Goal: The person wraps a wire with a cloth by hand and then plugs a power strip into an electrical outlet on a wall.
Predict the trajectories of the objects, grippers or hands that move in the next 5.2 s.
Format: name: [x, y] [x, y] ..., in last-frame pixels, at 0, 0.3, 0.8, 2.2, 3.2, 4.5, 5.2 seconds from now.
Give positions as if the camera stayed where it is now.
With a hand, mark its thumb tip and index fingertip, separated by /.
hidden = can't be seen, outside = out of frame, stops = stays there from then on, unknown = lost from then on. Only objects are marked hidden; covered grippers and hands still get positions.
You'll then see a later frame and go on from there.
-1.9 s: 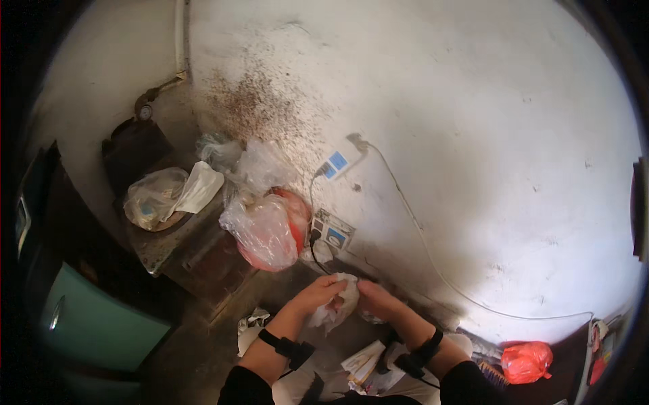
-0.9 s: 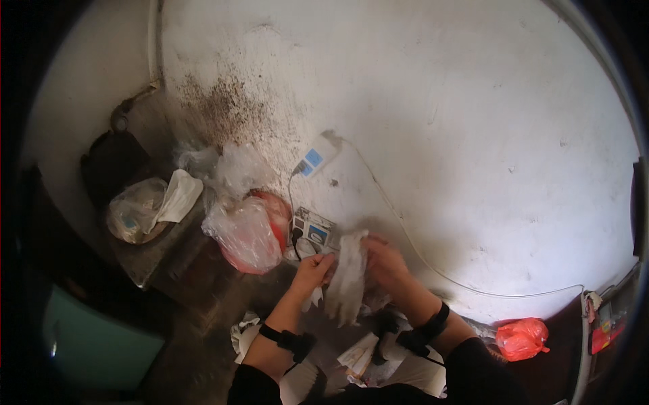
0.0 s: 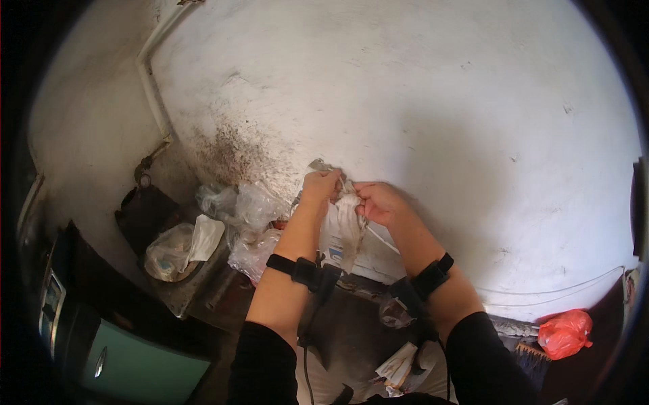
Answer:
soiled white disposable glove: [349, 225] [358, 225] [374, 234] [388, 291] [349, 199] [328, 194] [336, 187]
white disposable glove: [328, 225] [332, 222] [338, 220] [354, 305] [342, 300] [331, 301] [329, 300]
left hand: [342, 168]/[341, 179] [342, 168]/[342, 176] [331, 172]/[333, 173] [375, 269]/[379, 270] [342, 265]/[348, 257] [326, 263]/[329, 262] [321, 262]/[323, 262]
right hand: [354, 186]/[347, 187] [340, 184]/[340, 193] [370, 214]/[373, 221] [387, 270]/[384, 265] [338, 169]/[336, 164] [322, 162]/[319, 158] [347, 156]/[335, 150]

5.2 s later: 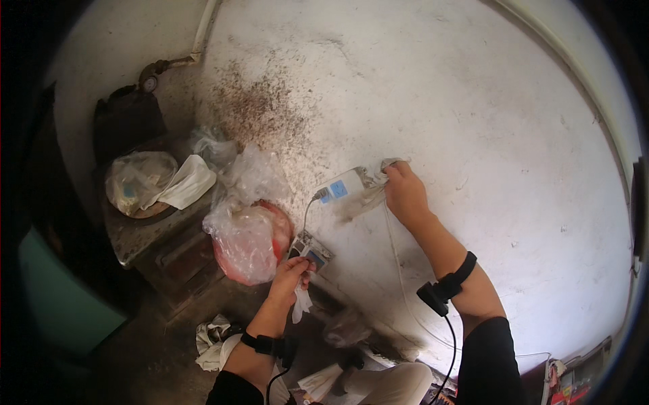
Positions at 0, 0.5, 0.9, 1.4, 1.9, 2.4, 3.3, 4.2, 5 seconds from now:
soiled white disposable glove: [367, 199] [345, 202] [342, 209] [347, 199] [346, 214] [353, 209] [350, 201] [334, 207] [334, 217]
white disposable glove: [301, 303] [301, 302] [298, 300] [306, 300] [296, 302] [303, 300] [306, 301] [304, 297] [307, 287]
left hand: [307, 262]/[309, 263] [303, 260]/[306, 260] [301, 259]/[304, 258] [307, 259]/[309, 261] [295, 259]/[299, 257] [304, 259]/[307, 259] [309, 260]/[312, 260] [304, 257]/[306, 256] [314, 249]/[310, 236]
right hand: [392, 178]/[385, 167] [354, 180]/[362, 174] [358, 204]/[359, 198] [357, 178]/[360, 170] [364, 206]/[365, 198] [360, 181]/[366, 175] [358, 180]/[352, 168] [343, 193]/[335, 190] [345, 213]/[337, 195]

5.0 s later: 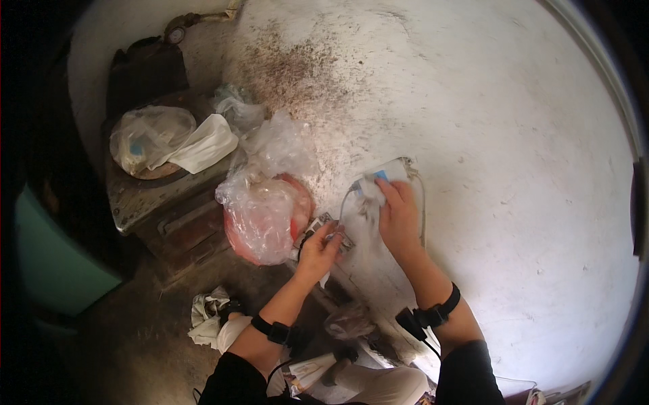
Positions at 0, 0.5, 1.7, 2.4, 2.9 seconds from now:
soiled white disposable glove: [371, 207] [359, 209] [383, 194] [373, 198] [396, 193]
right hand: [383, 204]/[378, 183] [376, 203]/[375, 197] [406, 186]/[405, 170] [389, 198]/[389, 192] [414, 181]/[414, 168]

